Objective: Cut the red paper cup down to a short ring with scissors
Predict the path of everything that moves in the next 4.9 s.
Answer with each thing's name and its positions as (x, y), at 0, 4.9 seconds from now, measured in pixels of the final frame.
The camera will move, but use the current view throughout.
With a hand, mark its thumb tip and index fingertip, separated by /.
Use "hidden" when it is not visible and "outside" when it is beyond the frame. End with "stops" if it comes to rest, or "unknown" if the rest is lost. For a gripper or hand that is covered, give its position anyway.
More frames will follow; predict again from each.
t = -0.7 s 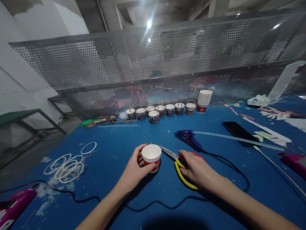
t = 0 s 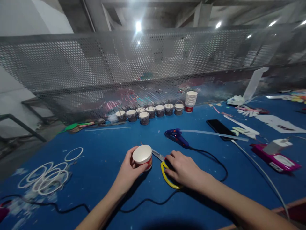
scissors with red and yellow handles: (165, 164) (168, 158)
black smartphone with white cable: (220, 129) (234, 137)
right hand: (167, 169)/(168, 162) (238, 127)/(231, 128)

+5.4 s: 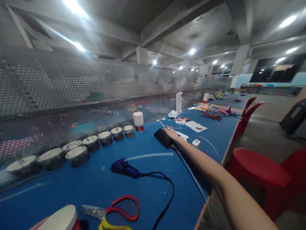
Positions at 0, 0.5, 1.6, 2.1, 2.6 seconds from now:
scissors with red and yellow handles: (110, 214) (110, 214) (112, 198) (113, 209) (113, 208)
black smartphone with white cable: (164, 138) (161, 145) stops
right hand: (163, 128)/(163, 128) (187, 116)/(183, 112) (113, 204)/(116, 193) (118, 216)/(113, 202) (118, 212)/(116, 201)

